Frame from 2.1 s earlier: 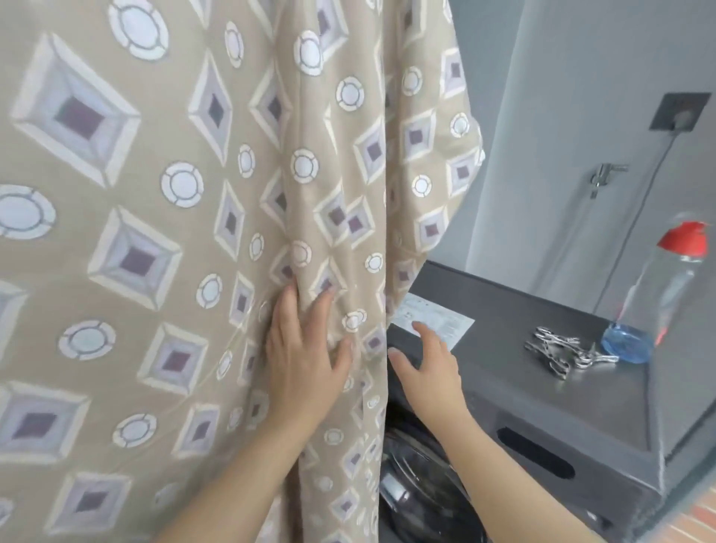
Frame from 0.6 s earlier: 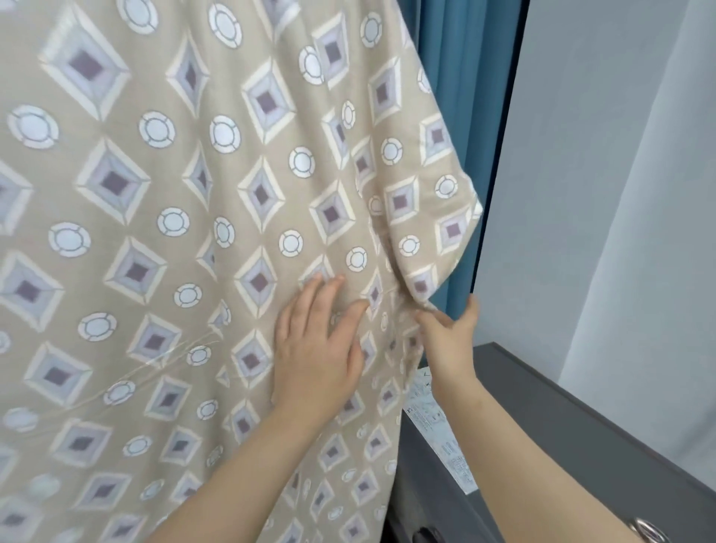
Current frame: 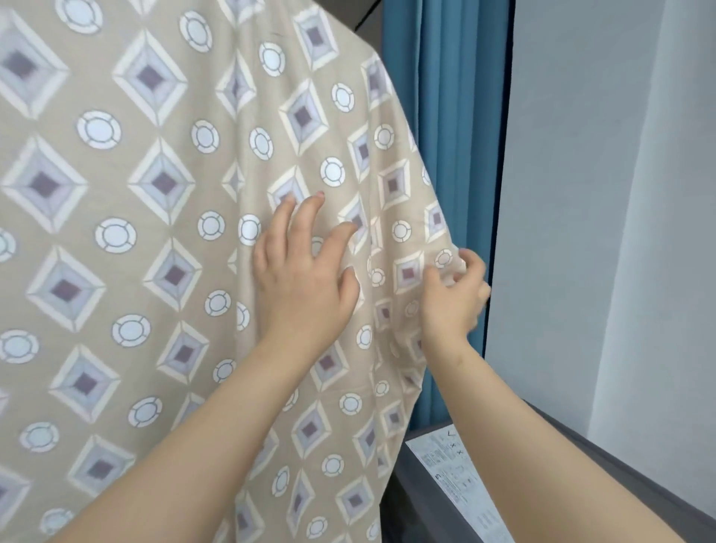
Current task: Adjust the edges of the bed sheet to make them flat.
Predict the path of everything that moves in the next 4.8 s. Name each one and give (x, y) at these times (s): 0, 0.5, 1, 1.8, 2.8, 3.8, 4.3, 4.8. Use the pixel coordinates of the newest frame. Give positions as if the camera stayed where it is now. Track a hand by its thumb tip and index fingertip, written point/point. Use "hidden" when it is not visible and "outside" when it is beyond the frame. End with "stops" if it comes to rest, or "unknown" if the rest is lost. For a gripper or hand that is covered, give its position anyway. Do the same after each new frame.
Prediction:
beige patterned bed sheet: (218, 274) (255, 257) (257, 240) (278, 199) (227, 151) (200, 138) (168, 121) (168, 144)
left hand: (338, 269)/(342, 232) (397, 266)/(403, 246) (409, 251)/(415, 235) (391, 184)/(403, 171) (343, 70)/(362, 57) outside outside (307, 90)/(300, 56)
right hand: (431, 263)/(460, 248) (457, 273)/(451, 275) (429, 278)/(443, 285) (470, 182)/(499, 162) (406, 98)/(393, 94) (394, 51)/(385, 47) unknown

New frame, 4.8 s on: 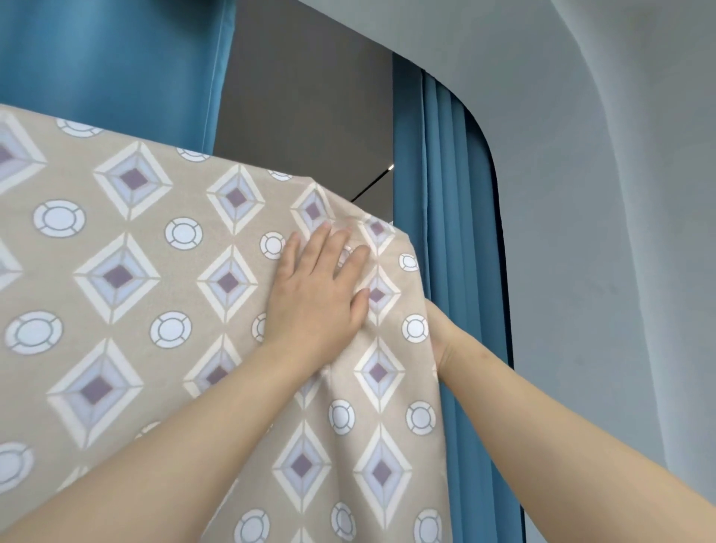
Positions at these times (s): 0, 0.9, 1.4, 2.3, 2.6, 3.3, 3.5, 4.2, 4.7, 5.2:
beige patterned bed sheet: (224, 330) (233, 400) (233, 396) (220, 354) (220, 356) (197, 340) (201, 333) (192, 318) (203, 321) (124, 314)
left hand: (361, 288)/(353, 256) (414, 431)/(405, 383) (389, 432)/(380, 379) (321, 292)/(301, 249) (327, 265)/(335, 242) (217, 138)/(226, 160) (222, 130)/(232, 150) (156, 113)/(153, 129) (223, 142)/(227, 165) (70, 92)/(93, 120)
right hand: (377, 302)/(373, 302) (390, 393)/(387, 407) (392, 411)/(383, 421) (415, 274)/(418, 289) (430, 273)/(426, 275) (325, 178)/(306, 184) (327, 174)/(307, 191) (283, 158)/(279, 175) (284, 170)/(273, 175) (217, 153)/(221, 178)

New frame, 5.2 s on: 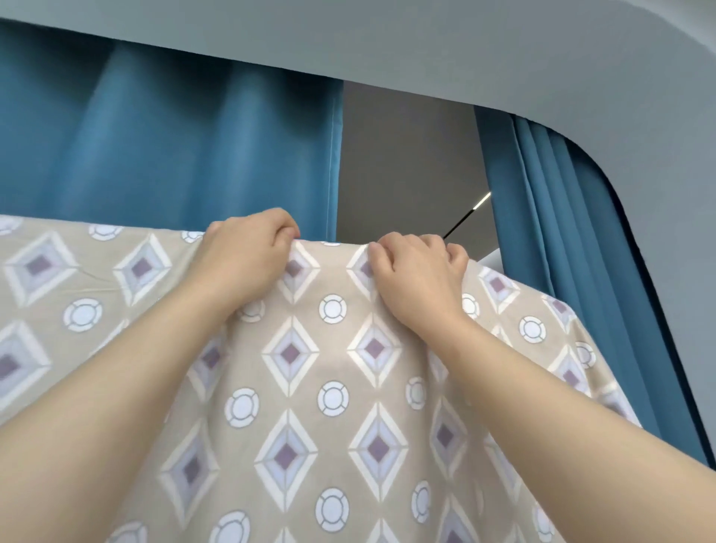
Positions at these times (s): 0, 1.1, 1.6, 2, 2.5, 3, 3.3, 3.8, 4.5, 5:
beige patterned bed sheet: (313, 386) (212, 399) (167, 396) (169, 375) (103, 397) (14, 399) outside outside outside outside
left hand: (282, 214)/(289, 230) (57, 216)/(88, 220) (25, 227)/(57, 216) outside/(35, 149) outside outside outside outside outside outside
right hand: (383, 240)/(379, 258) (301, 233)/(287, 239) (290, 232)/(281, 235) (308, 197)/(290, 193) (251, 160)/(236, 175) (157, 206)/(157, 226) (123, 186)/(118, 209) (87, 191)/(93, 209) outside outside

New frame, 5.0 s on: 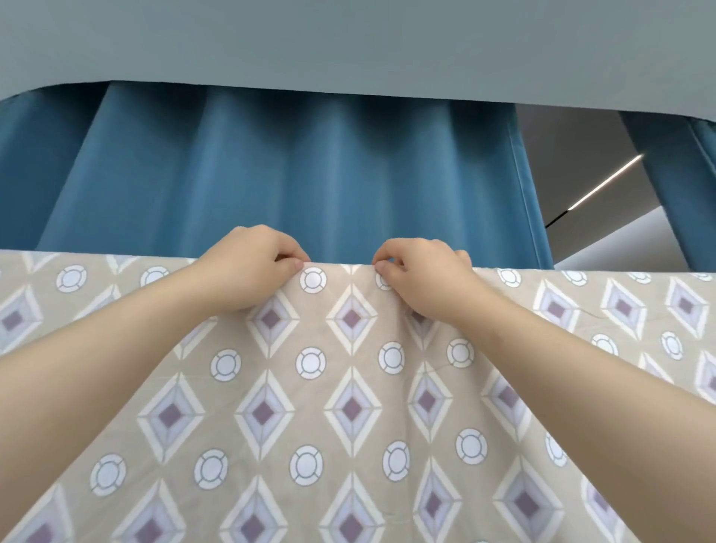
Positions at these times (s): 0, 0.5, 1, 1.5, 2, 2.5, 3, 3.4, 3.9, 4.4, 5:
beige patterned bed sheet: (352, 403) (356, 412) (328, 396) (218, 416) (74, 415) (56, 386) outside outside outside outside outside
left hand: (297, 252)/(313, 263) (288, 239)/(305, 247) (268, 189)/(277, 198) (164, 220)/(190, 238) (71, 236)/(101, 248) (18, 167)/(52, 184) outside outside outside outside outside
right hand: (383, 253)/(371, 263) (375, 246)/(372, 258) (382, 211)/(369, 212) (231, 228)/(228, 239) (167, 244)/(150, 257) (149, 194)/(142, 191) (25, 216)/(26, 231) outside outside outside outside

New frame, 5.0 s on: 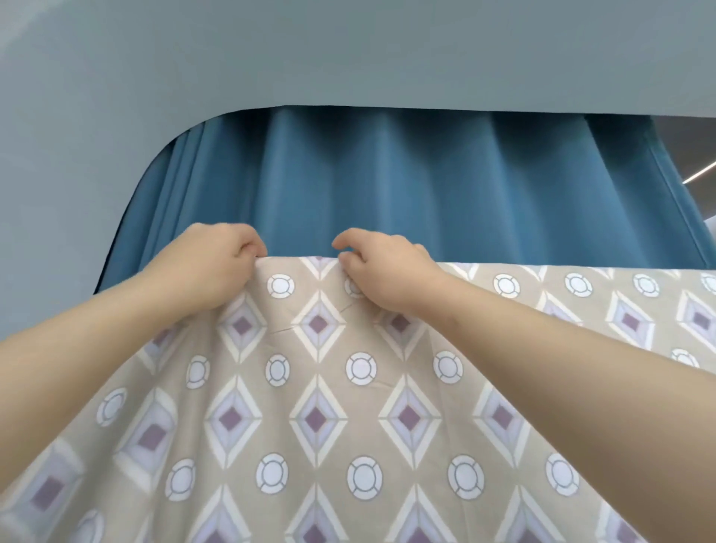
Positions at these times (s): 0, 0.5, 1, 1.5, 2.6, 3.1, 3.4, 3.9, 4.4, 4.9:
beige patterned bed sheet: (358, 403) (329, 402) (321, 396) (307, 391) (303, 415) (329, 515) stops
left hand: (246, 233)/(266, 248) (185, 254)/(207, 266) (191, 278)/(199, 290) (157, 263)/(177, 270) (177, 263)/(195, 261) (311, 525)/(322, 495) outside unknown
right hand: (348, 246)/(329, 241) (305, 266)/(290, 261) (298, 262)/(284, 262) (300, 257)/(280, 255) (265, 253)/(252, 253) (373, 479)/(358, 455) outside unknown

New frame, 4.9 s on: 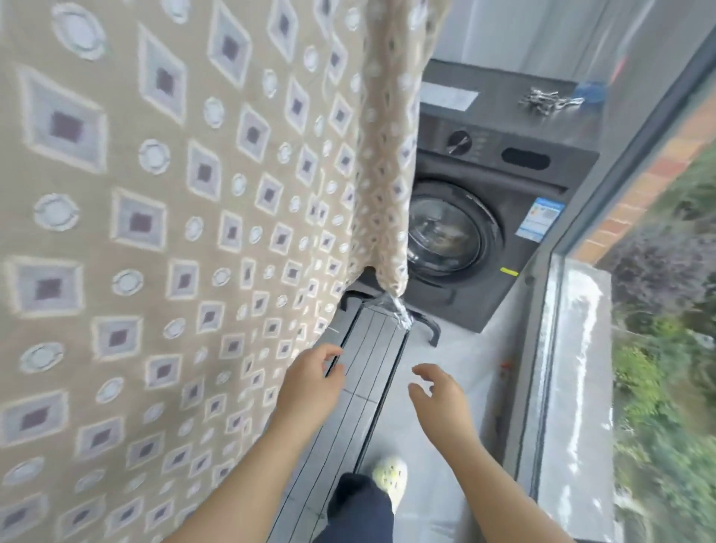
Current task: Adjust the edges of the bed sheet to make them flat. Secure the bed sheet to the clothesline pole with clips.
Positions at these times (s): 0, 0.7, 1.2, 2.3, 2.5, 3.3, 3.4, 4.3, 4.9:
beige patterned bed sheet: (190, 235) (190, 235) (312, 131) (335, 77) (341, 73) (436, 11) stops
metal spring clip: (535, 106) (535, 106) (535, 106) (535, 106) (535, 106) (535, 106) (535, 106) (495, 112) (484, 108)
metal spring clip: (566, 103) (566, 103) (566, 103) (566, 103) (566, 103) (566, 103) (566, 103) (520, 118) (519, 122)
left hand: (338, 360)/(344, 345) (418, 209)/(388, 203) (406, 168)/(398, 183) (406, 127)/(407, 137) (416, 140)/(406, 149) (520, 100)/(523, 102) (528, 103)/(531, 99) (491, 108)/(495, 100) (485, 103)/(480, 102)
right hand: (414, 382)/(410, 365) (445, 237)/(441, 232) (411, 189)/(413, 191) (417, 167)/(420, 178) (428, 178)/(424, 175) (559, 109)/(551, 108) (565, 109)/(559, 107) (529, 113)/(519, 101) (529, 115)/(525, 112)

